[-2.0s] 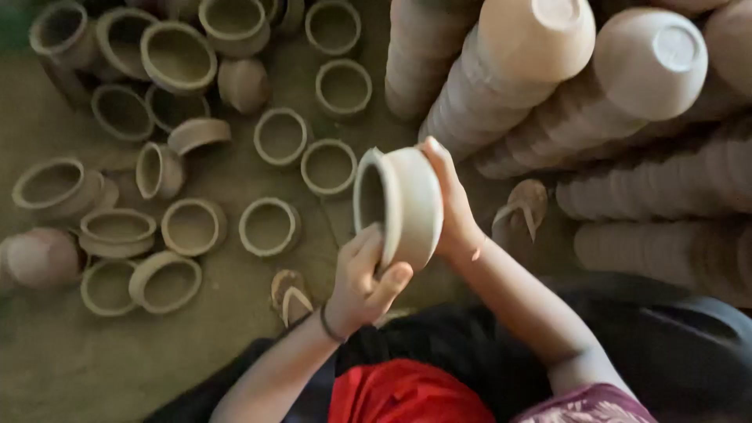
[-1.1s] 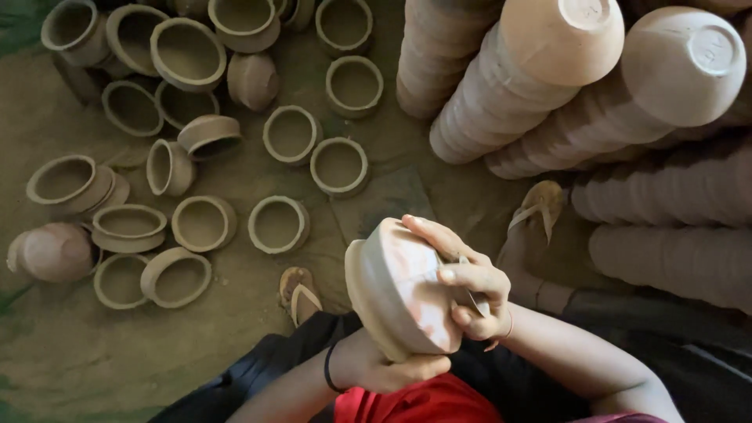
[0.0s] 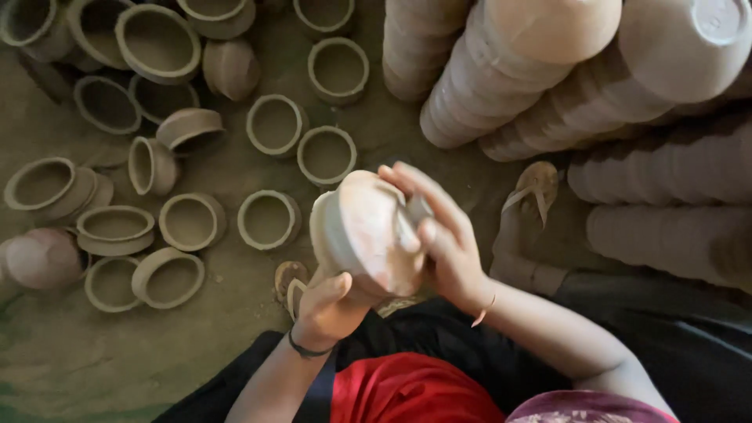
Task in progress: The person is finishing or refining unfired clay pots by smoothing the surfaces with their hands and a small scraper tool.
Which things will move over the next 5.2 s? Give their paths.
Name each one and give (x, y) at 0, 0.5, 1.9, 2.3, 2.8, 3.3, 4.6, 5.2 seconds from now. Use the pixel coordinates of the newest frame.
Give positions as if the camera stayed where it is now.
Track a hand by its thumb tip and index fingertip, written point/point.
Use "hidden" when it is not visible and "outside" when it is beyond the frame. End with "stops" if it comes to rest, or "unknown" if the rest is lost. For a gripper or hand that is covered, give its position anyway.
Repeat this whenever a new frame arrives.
unfired clay pot: (365, 235) (380, 265) (421, 276) (438, 248) (389, 227) (427, 250) (397, 239) (394, 243)
small ring-shaped scraper: (414, 223) (451, 271) (449, 246) (450, 246) (452, 248) (470, 249) (463, 212) (469, 266)
left hand: (351, 282)/(380, 203) (408, 341)/(416, 271) (448, 337)/(447, 338) (466, 317)/(465, 284) (341, 230)/(404, 188) (459, 300)/(468, 261) (324, 221)/(369, 207) (338, 247)/(366, 220)
right hand: (428, 227)/(400, 170) (448, 307)/(410, 257) (460, 261)/(415, 217) (437, 179)/(398, 166) (464, 268)/(440, 199) (490, 272)/(452, 218) (481, 224)/(453, 168) (453, 285)/(449, 230)

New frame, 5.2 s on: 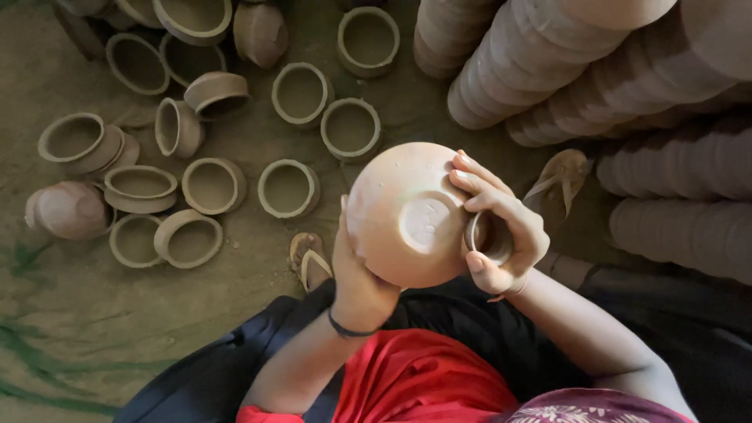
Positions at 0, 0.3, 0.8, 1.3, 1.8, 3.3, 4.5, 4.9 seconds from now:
unfired clay pot: (411, 214) (410, 223) (452, 225) (435, 208) (428, 209) (427, 198) (450, 220) (463, 223)
small ring-shaped scraper: (489, 236) (489, 236) (467, 242) (445, 249) (445, 252) (457, 248) (476, 284) (487, 263)
left hand: (354, 218)/(382, 193) (405, 262)/(345, 227) (421, 250)/(399, 249) (405, 222)/(417, 244) (398, 221)/(408, 250) (383, 193)/(387, 220) (388, 200)/(407, 215) (443, 238)/(420, 249)
right hand: (471, 254)/(470, 199) (480, 257)/(478, 201) (493, 154)/(446, 142) (412, 248)/(447, 202) (417, 251)/(439, 210) (441, 247)/(458, 201) (447, 261)/(480, 242) (478, 178)/(454, 176)

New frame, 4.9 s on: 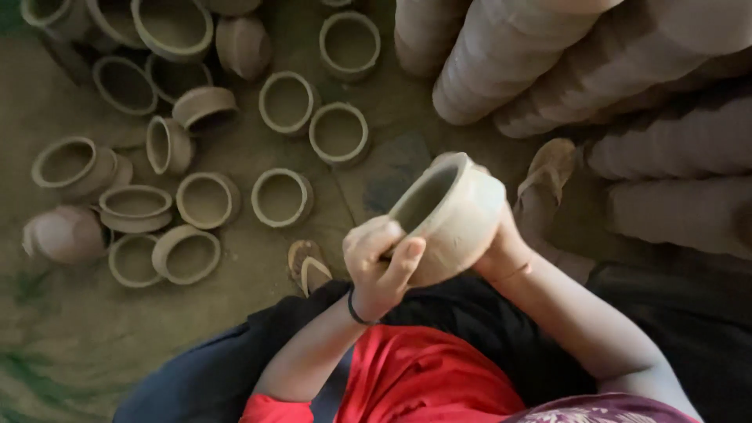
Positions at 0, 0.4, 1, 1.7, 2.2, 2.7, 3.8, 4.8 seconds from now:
unfired clay pot: (447, 221) (438, 218) (430, 214) (429, 213) (422, 210) (423, 210) (374, 190) (431, 205)
small ring-shaped scraper: (467, 256) (475, 234) (432, 249) (428, 246) (427, 264) (437, 263) (433, 252) (449, 263)
left hand: (425, 236)/(406, 249) (422, 217)/(417, 238) (394, 225)/(410, 250) (390, 213)/(411, 244) (368, 195)/(378, 220) (380, 206)/(393, 227) (297, 159)/(336, 185) (366, 184)/(395, 215)
right hand: (460, 177)/(437, 177) (462, 257)/(474, 180) (398, 266)/(425, 206) (405, 249)/(425, 206) (415, 268)/(427, 216) (421, 262)/(432, 214) (414, 261)/(430, 214) (418, 247)/(438, 224)

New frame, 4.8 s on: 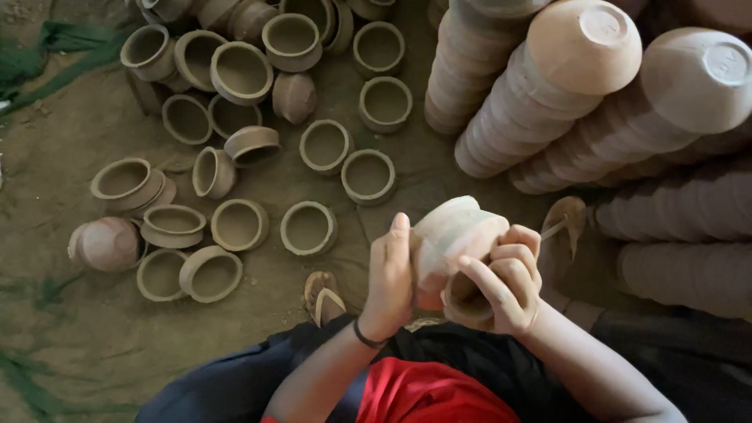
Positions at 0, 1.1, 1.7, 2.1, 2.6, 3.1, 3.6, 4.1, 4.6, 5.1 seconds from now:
unfired clay pot: (456, 244) (481, 236) (501, 248) (496, 242) (429, 159) (507, 158) (479, 207) (480, 179) (476, 197) (467, 208)
left hand: (397, 221)/(420, 252) (475, 226)/(488, 223) (476, 221)/(489, 226) (444, 205)/(479, 201) (381, 178)/(402, 136) (476, 178)/(484, 160) (463, 211)/(472, 199) (453, 187)/(474, 201) (427, 176)/(463, 171) (410, 183)/(450, 172)
right hand: (441, 282)/(464, 260) (479, 288)/(502, 258) (503, 253)/(540, 206) (505, 235)/(541, 185) (426, 263)/(438, 248) (494, 216)/(509, 173) (504, 181)/(499, 148) (505, 212)/(511, 171) (486, 238)/(495, 203) (502, 254)/(498, 227)

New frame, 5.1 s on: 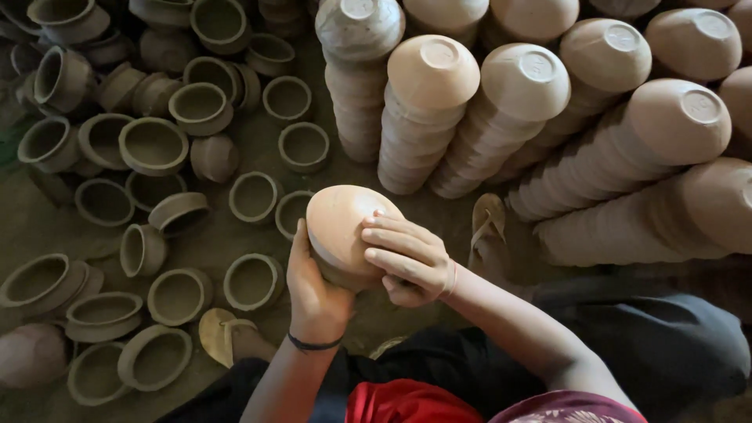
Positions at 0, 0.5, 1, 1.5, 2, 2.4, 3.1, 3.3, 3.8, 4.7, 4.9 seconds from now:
unfired clay pot: (350, 235) (319, 226) (356, 236) (337, 227) (336, 230) (361, 242) (325, 220) (369, 248) (324, 223) (344, 224) (340, 217)
left hand: (298, 224)/(335, 204) (281, 246)/(300, 235) (332, 261)/(342, 238) (332, 242)/(340, 236) (344, 248)/(349, 235) (358, 261)/(367, 255) (339, 239)/(342, 231) (363, 268)/(371, 252) (340, 244)/(336, 223) (379, 245)/(378, 246) (369, 223)/(372, 228)
right hand: (386, 269)/(368, 247) (379, 248)/(377, 213) (398, 205)/(379, 185) (385, 216)/(370, 199) (383, 216)/(368, 199) (387, 206)/(363, 198) (379, 220)/(358, 211) (388, 204)/(363, 199) (378, 220)/(354, 213) (388, 230)/(365, 226) (397, 232)/(378, 215)

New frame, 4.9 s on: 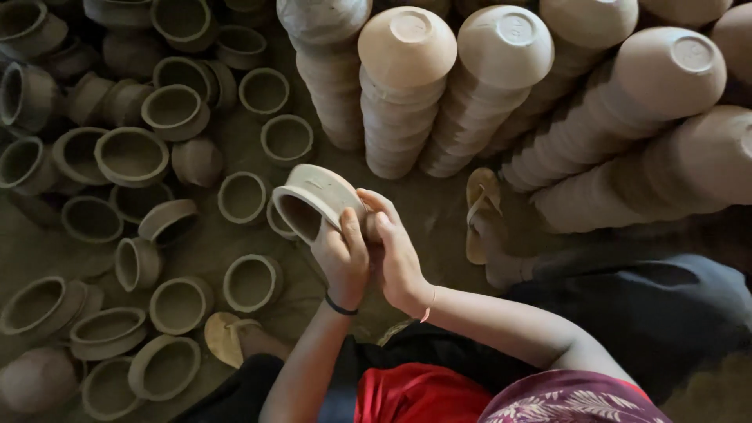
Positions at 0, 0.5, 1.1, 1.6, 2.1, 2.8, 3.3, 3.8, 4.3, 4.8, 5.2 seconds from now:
unfired clay pot: (320, 209) (370, 233) (378, 241) (363, 248) (361, 242) (367, 245) (336, 233) (362, 248) (330, 236) (360, 238) (345, 239)
left hand: (350, 213)/(354, 216) (396, 243)/(399, 254) (407, 267)/(398, 260) (335, 211)/(359, 210) (348, 234)/(365, 222) (377, 251)/(386, 246) (314, 229)/(332, 209) (382, 257)/(385, 248) (355, 238)/(342, 227) (386, 244)/(390, 246) (339, 245)/(351, 249)
right hand: (381, 218)/(360, 201) (376, 188)/(357, 172) (374, 188)/(355, 182) (357, 215)/(343, 203) (364, 201)/(348, 186) (372, 188)/(351, 183) (358, 226)/(347, 209) (363, 193)/(342, 189) (346, 245)/(330, 225) (365, 190)/(348, 189) (355, 215)/(338, 206)

